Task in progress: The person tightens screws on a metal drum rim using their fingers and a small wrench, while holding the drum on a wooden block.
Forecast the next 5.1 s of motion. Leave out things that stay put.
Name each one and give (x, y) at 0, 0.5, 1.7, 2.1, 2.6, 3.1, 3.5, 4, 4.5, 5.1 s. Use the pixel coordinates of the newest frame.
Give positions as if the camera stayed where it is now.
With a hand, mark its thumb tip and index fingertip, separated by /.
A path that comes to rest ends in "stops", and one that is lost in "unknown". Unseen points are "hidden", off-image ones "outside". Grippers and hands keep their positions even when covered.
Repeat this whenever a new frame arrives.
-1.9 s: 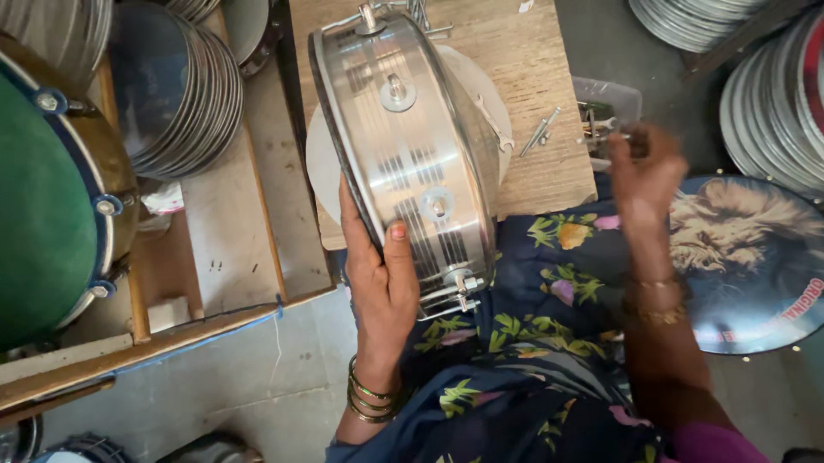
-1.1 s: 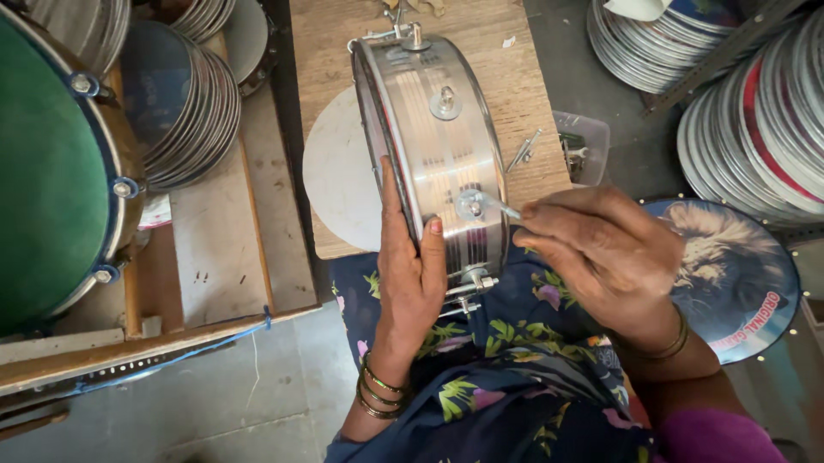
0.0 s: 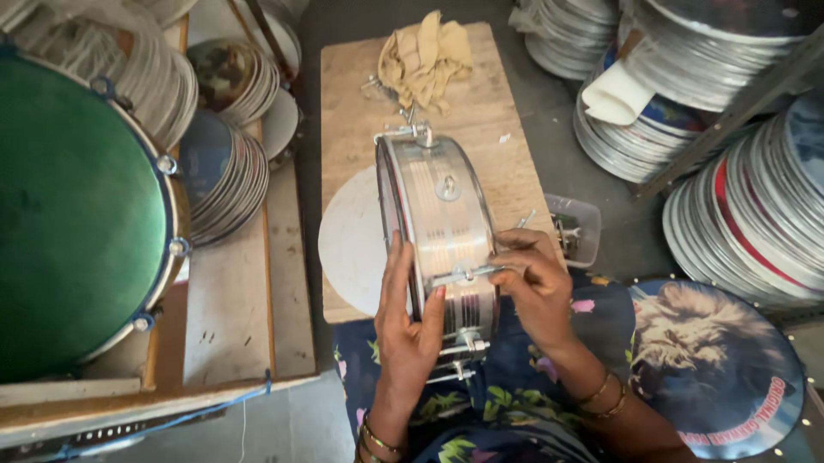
steel drum shell with rim: (438, 238) (438, 240) (383, 231) (384, 230) (418, 246) (453, 233) (438, 237) (443, 227) (453, 223) (453, 224)
metal hook tension rod: (466, 274) (445, 280) (383, 265) (382, 257) (413, 254) (440, 247) (422, 254) (436, 252) (451, 243) (449, 246)
left hand: (434, 286)/(406, 241) (431, 293)/(420, 273) (343, 282)/(349, 275) (343, 266)/(350, 254) (376, 275)/(371, 261) (400, 258)/(401, 247) (396, 273)/(392, 250) (421, 275)/(399, 237) (432, 272)/(387, 225) (424, 269)/(403, 228)
right hand: (492, 270)/(492, 257) (484, 268)/(481, 258) (436, 263)/(434, 244) (433, 259)/(431, 241) (447, 263)/(446, 247) (473, 256)/(472, 237) (459, 264)/(460, 247) (469, 256)/(470, 241) (485, 252)/(487, 235) (483, 260)/(501, 230)

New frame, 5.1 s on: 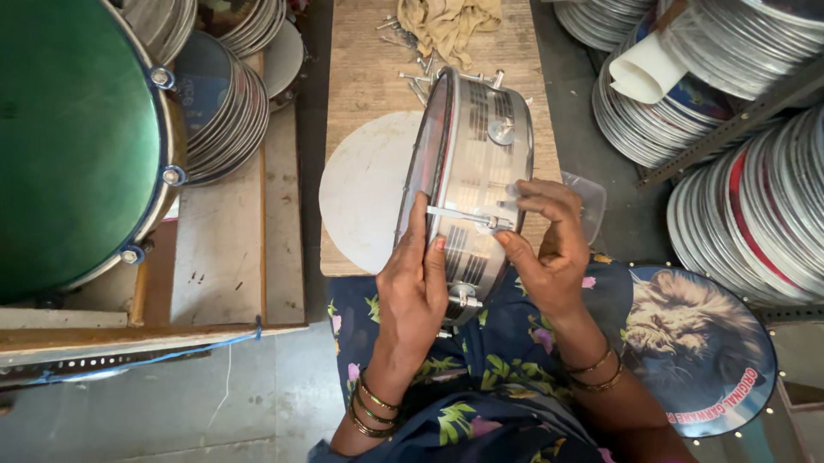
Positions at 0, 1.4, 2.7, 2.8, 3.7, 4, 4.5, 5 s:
steel drum shell with rim: (470, 193) (459, 203) (460, 192) (460, 192) (459, 194) (455, 195) (445, 201) (429, 208)
metal hook tension rod: (463, 216) (451, 231) (447, 221) (449, 221) (453, 223) (446, 223) (432, 234) (427, 294)
left hand: (437, 238)/(418, 194) (424, 254)/(403, 213) (427, 247)/(397, 207) (428, 249)/(398, 208) (435, 256)/(403, 213) (426, 256)/(394, 215) (403, 259)/(375, 212) (384, 241)/(355, 203)
right hand: (497, 233)/(519, 203) (483, 242)/(492, 227) (479, 229)/(488, 210) (480, 230)/(491, 213) (488, 221)/(487, 215) (474, 229)/(477, 210) (467, 232)/(464, 220) (517, 230)/(515, 213)

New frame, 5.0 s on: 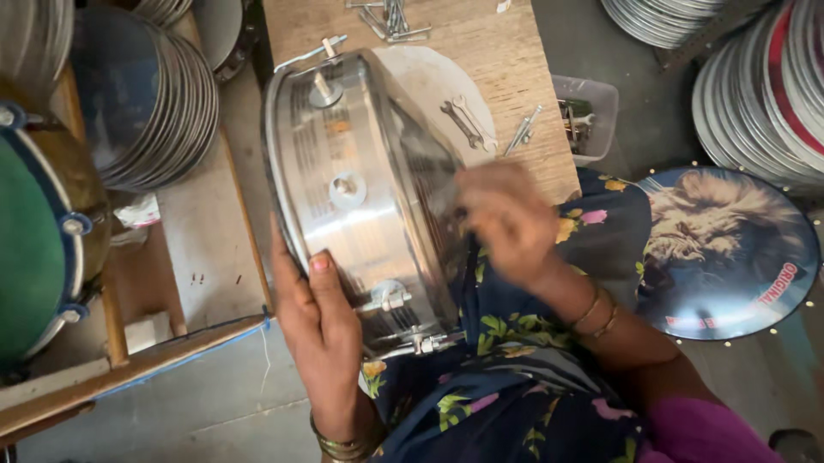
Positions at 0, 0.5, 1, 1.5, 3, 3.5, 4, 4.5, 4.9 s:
steel drum shell with rim: (367, 206) (373, 180) (382, 175) (385, 186) (388, 192) (376, 217) (373, 218) (376, 216) (381, 196)
metal hook tension rod: (380, 302) (396, 304) (406, 297) (409, 289) (402, 287) (390, 315) (387, 313) (388, 313) (402, 301)
metal hook tension rod: hidden (517, 129) (512, 128) hidden (379, 229) (317, 226) (320, 221) (340, 209) (349, 197)
left hand: (318, 256)/(283, 215) (332, 256)/(296, 221) (347, 253)/(318, 217) (352, 243)/(317, 198) (341, 257)/(337, 233) (281, 265)/(276, 242) (287, 255)/(284, 234) (303, 245)/(293, 216) (376, 254)/(290, 213)
right hand: (475, 210)/(470, 191) (527, 142)/(532, 127) (500, 143)/(506, 128) (496, 150)/(506, 143) (425, 289)/(430, 272) (422, 303)/(420, 296) (417, 306)/(418, 294) (418, 304)/(418, 294) (417, 297)/(418, 288)

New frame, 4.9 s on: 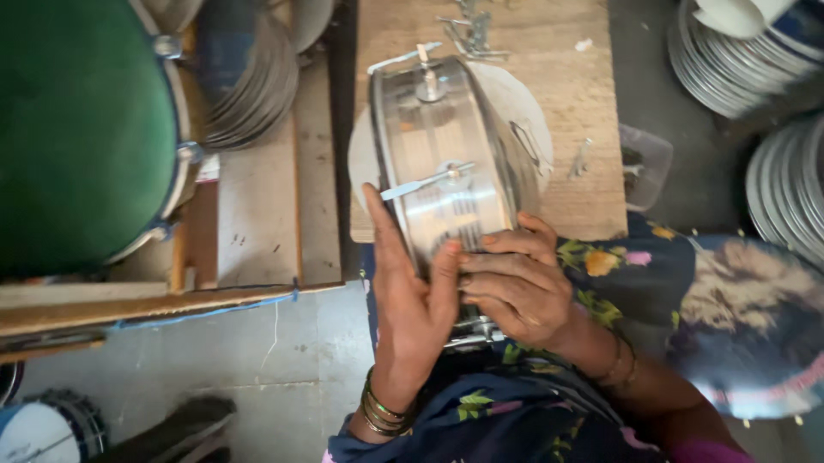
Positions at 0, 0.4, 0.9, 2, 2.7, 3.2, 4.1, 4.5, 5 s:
steel drum shell with rim: (451, 186) (461, 181) (449, 194) (440, 207) (444, 209) (449, 210) (448, 213) (450, 223) (441, 224)
metal hook tension rod: (454, 291) (480, 278) (468, 285) (464, 285) (465, 294) (466, 294) (469, 306) (472, 313) (466, 319)
metal hook tension rod: (425, 181) (433, 172) (423, 180) (420, 184) (432, 188) (437, 188) (444, 198) (449, 208) (445, 212)
small metal nut: (583, 166) (583, 166) hidden (509, 166) (488, 172) (492, 174) (499, 183) (507, 192) (505, 194)
left hand: (438, 241)/(365, 187) (425, 228)/(363, 175) (413, 237)/(352, 184) (412, 239)/(356, 188) (417, 243)/(365, 190) (420, 241)/(371, 189) (430, 252)/(385, 194) (432, 260)/(387, 202) (429, 261)/(384, 203)
right hand: (465, 292)/(468, 282) (640, 154)/(638, 142) (580, 180)/(568, 166) (511, 174)/(510, 155) (481, 180)/(484, 157) (486, 175)/(486, 158) (505, 183)/(505, 175) (501, 185)/(511, 178) (493, 202)/(504, 184)

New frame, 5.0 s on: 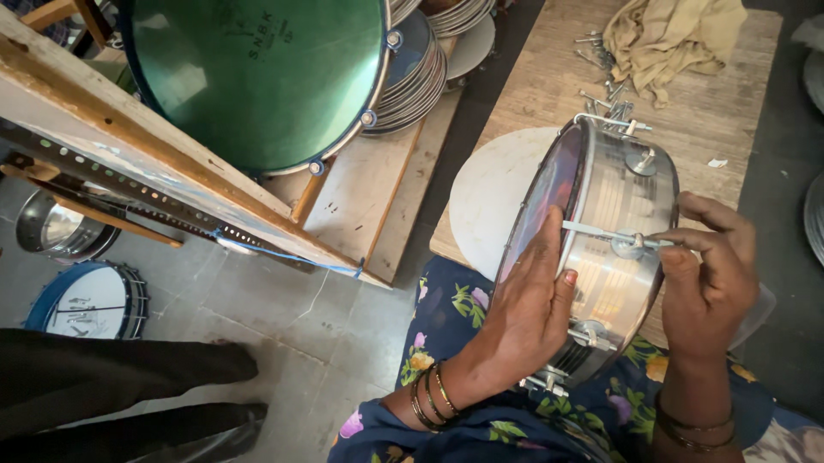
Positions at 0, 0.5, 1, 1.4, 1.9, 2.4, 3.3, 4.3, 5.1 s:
steel drum shell with rim: (599, 244) (606, 239) (617, 239) (618, 234) (620, 232) (622, 235) (617, 242) (612, 252) (609, 239)
metal hook tension rod: (587, 338) (591, 325) (595, 327) (596, 324) (598, 325) (594, 325) (592, 327) (609, 355) (595, 330)
metal hook tension rod: (608, 235) (603, 221) (611, 224) (613, 222) (613, 225) (615, 222) (617, 224) (644, 252) (619, 224)
small metal nut: (662, 244) (655, 233) (656, 237) (661, 235) (665, 238) (659, 237) (656, 236) (688, 267) (662, 233)
left hand: (570, 273)/(549, 206) (566, 264)/(544, 197) (574, 264)/(554, 196) (576, 262)/(557, 194) (574, 260)/(555, 193) (573, 261)/(564, 194) (569, 260)/(573, 202) (590, 291)/(599, 222) (568, 267)/(567, 205)
right hand: (656, 245)/(668, 235) (662, 238)/(663, 230) (665, 237)/(666, 229) (675, 231)/(671, 225) (660, 234)/(674, 225) (664, 237)/(666, 226) (663, 230)/(671, 224) (721, 248)/(710, 228) (747, 297)/(680, 224)

